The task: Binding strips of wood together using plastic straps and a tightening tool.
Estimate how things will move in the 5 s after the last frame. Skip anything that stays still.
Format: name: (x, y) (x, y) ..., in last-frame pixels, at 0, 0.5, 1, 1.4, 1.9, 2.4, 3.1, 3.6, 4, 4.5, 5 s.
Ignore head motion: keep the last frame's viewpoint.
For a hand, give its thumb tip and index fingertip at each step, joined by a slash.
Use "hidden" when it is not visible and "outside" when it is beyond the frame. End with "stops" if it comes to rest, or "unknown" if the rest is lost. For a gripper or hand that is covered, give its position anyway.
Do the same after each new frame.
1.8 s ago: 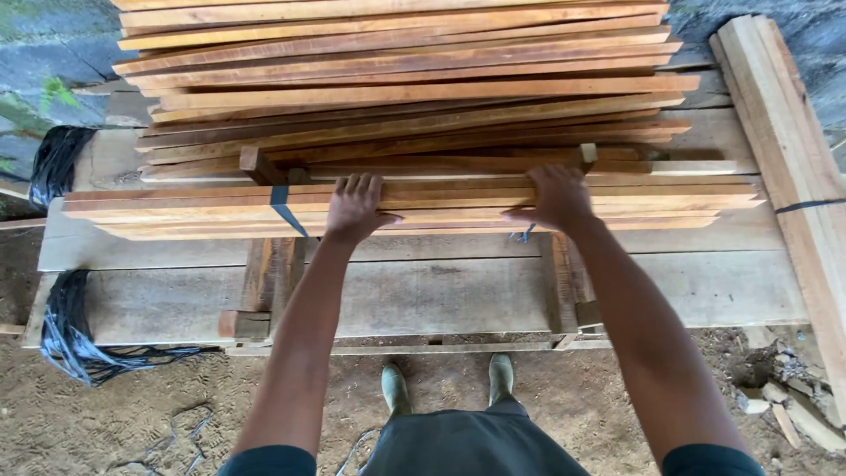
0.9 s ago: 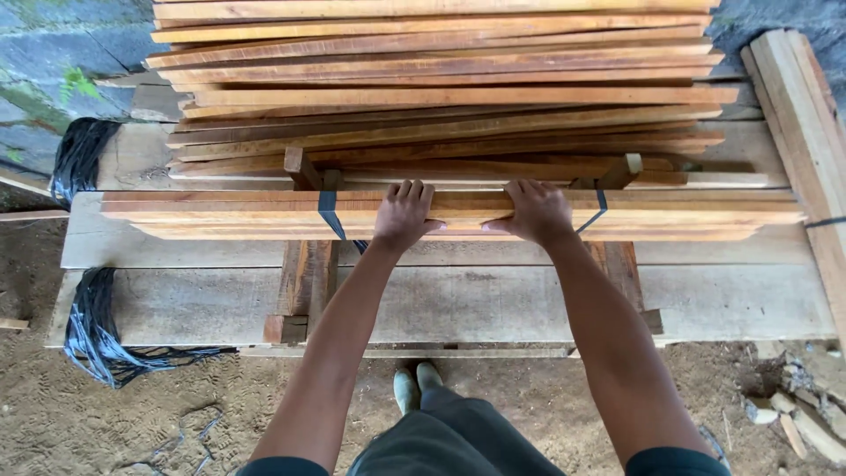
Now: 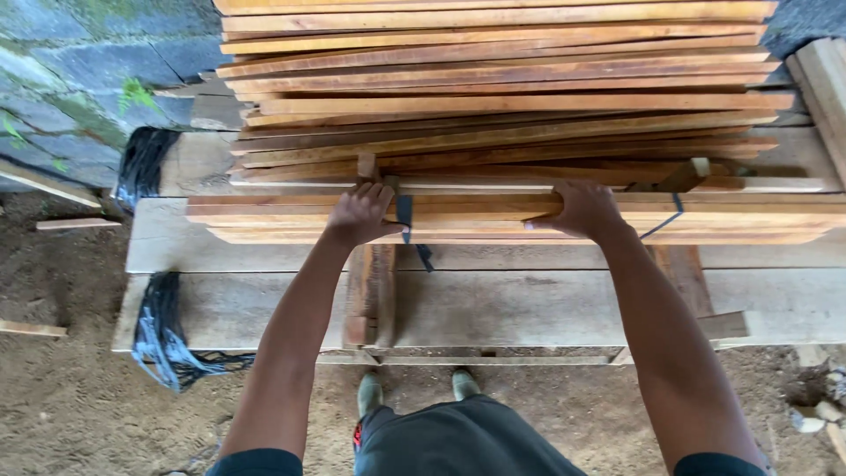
strapped bundle of orange wood strips: (529, 217) (512, 216) (506, 223) (497, 229) (502, 218) (498, 215) (489, 213) (504, 221) (517, 221) stops
left hand: (400, 229)/(386, 197) (305, 233)/(279, 202) (312, 230)/(280, 200) (271, 223)/(247, 205) (207, 203)/(223, 195) (201, 191)/(219, 186) (269, 187)/(263, 188) (279, 193)/(264, 198) (286, 198)/(269, 202) (453, 239)/(430, 198) (454, 232)/(441, 199)
right hand: (529, 227)/(552, 199) (398, 232)/(429, 206) (399, 233)/(435, 215) (395, 233)/(431, 206) (314, 227)/(348, 192) (308, 219)/(349, 193) (303, 221)/(342, 190) (364, 230)/(363, 190) (479, 237)/(492, 198) stops

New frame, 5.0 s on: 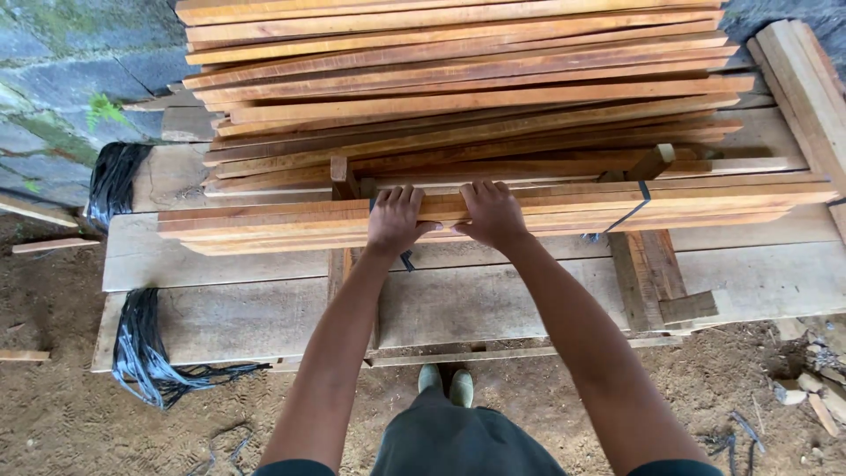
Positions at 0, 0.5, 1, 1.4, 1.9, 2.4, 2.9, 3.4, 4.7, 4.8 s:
strapped bundle of orange wood strips: (500, 213) (491, 216) (493, 215) (506, 220) (505, 217) (495, 216) (501, 228) (502, 266) (493, 234) (491, 231)
left hand: (434, 228)/(419, 196) (430, 230)/(416, 197) (437, 227)/(414, 196) (444, 229)/(419, 201) (444, 235)/(427, 198) (427, 234)/(422, 197) (427, 249)/(426, 215) (428, 284)/(423, 249) (434, 243)/(421, 212) (434, 242)/(421, 211)
right hand: (461, 232)/(470, 196) (495, 228)/(503, 194) (557, 222)/(578, 192) (563, 224)/(593, 195) (560, 226)/(583, 196) (562, 226)/(580, 194) (570, 243)/(589, 213) (570, 278)/(586, 250) (548, 234)/(566, 203) (548, 234)/(566, 201)

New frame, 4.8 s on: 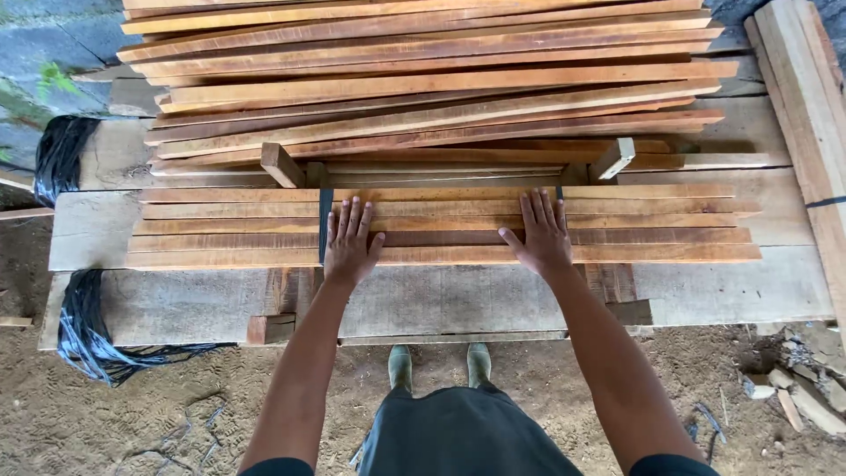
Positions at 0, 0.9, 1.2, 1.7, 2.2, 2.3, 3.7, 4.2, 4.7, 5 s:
strapped bundle of orange wood strips: (443, 226) (445, 228) (443, 226) (440, 223) (443, 226) (441, 226) (444, 233) (453, 231) (458, 194) (459, 194)
left hand: (382, 236)/(370, 203) (428, 235)/(418, 204) (419, 244)/(413, 208) (394, 241)/(385, 207) (390, 250)/(373, 213) (399, 269)/(375, 219) (359, 272)/(381, 223) (360, 243)/(383, 212) (375, 206)/(371, 162) (392, 213)/(381, 173)
right hand: (502, 231)/(524, 196) (447, 231)/(461, 198) (468, 242)/(481, 203) (508, 235)/(528, 196) (517, 265)/(522, 209) (524, 258)/(523, 209) (538, 257)/(526, 212) (557, 251)/(537, 216) (541, 207)/(546, 164) (498, 215)/(509, 170)

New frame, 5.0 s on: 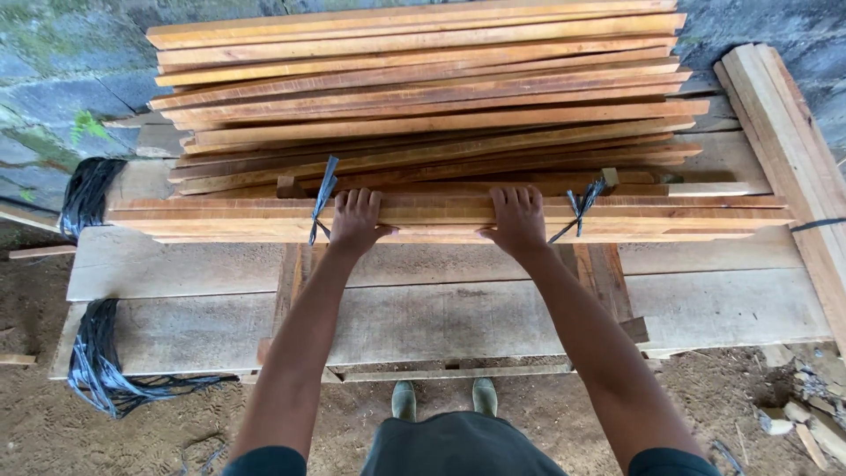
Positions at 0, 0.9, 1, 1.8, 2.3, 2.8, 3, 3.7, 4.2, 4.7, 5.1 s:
strapped bundle of orange wood strips: (449, 217) (449, 216) (451, 216) (447, 209) (450, 215) (441, 210) (443, 209) (444, 241) (443, 270) (451, 246) (440, 240)
left hand: (388, 235)/(377, 198) (370, 232)/(371, 198) (370, 233)/(371, 198) (430, 225)/(421, 189) (434, 225)/(426, 195) (379, 229)/(370, 195) (377, 230)/(374, 189) (373, 262)/(368, 228) (370, 286)/(365, 249) (390, 255)/(375, 222) (382, 251)/(373, 222)
right hand: (487, 235)/(495, 193) (536, 229)/(527, 189) (539, 231)/(535, 190) (459, 224)/(469, 187) (467, 227)/(475, 193) (515, 223)/(528, 184) (514, 222)/(523, 172) (516, 254)/(532, 217) (513, 280)/(526, 244) (501, 246)/(518, 210) (502, 239)/(514, 212)

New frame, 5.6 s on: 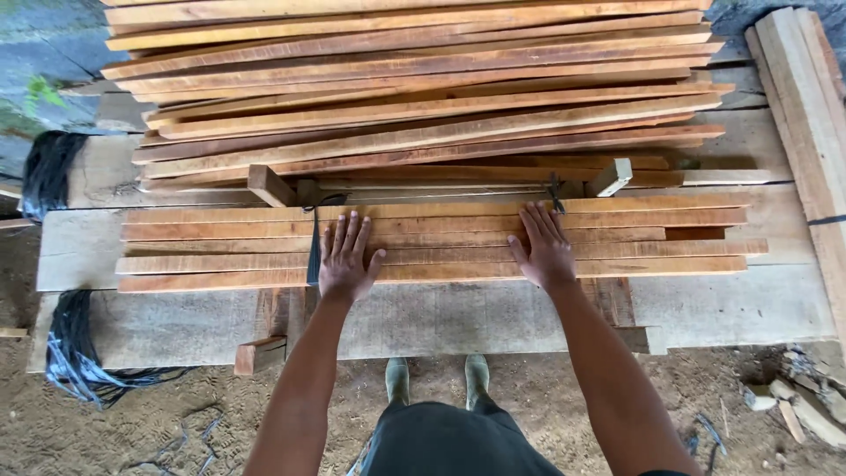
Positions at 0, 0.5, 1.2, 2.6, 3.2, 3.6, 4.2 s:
left hand: (380, 252)/(367, 218) (367, 230)/(347, 210) (376, 234)/(352, 211) (362, 239)/(361, 219) (366, 266)/(336, 284) (357, 255)/(353, 271) (361, 256)/(360, 266)
right hand: (508, 237)/(520, 211) (501, 243)/(511, 209) (501, 249)/(513, 208) (503, 239)/(513, 202) (496, 187)/(502, 184) (471, 190)/(499, 211) (469, 200)/(499, 224)

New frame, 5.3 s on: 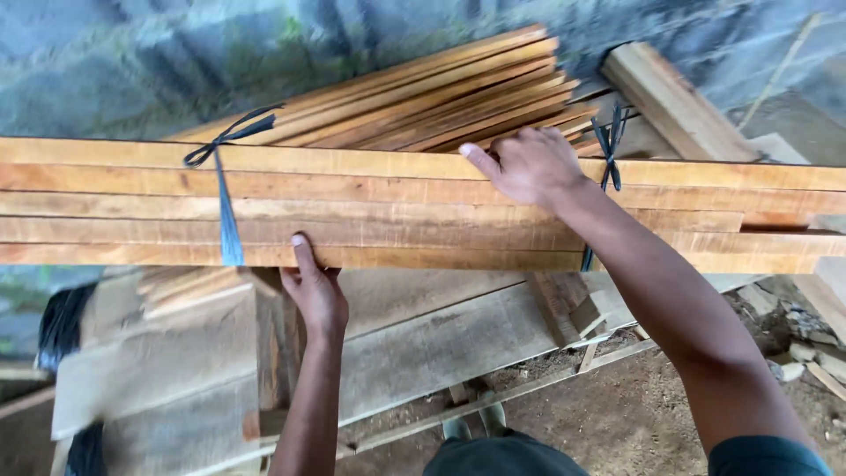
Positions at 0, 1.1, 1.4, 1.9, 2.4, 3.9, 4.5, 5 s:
strapped bundle of orange wood strips: (416, 210) (776, 191) (811, 195) outside outside (838, 198) (838, 189) (838, 186)
left hand: (297, 240)/(294, 242) (660, 158)/(606, 152) (705, 157)/(658, 168) (773, 129)/(722, 147) (806, 135)/(750, 152) (788, 174)/(762, 191) (813, 187)/(766, 198) (813, 195)/(770, 194)
right hand: (468, 147)/(504, 176) outside outside outside outside outside outside outside

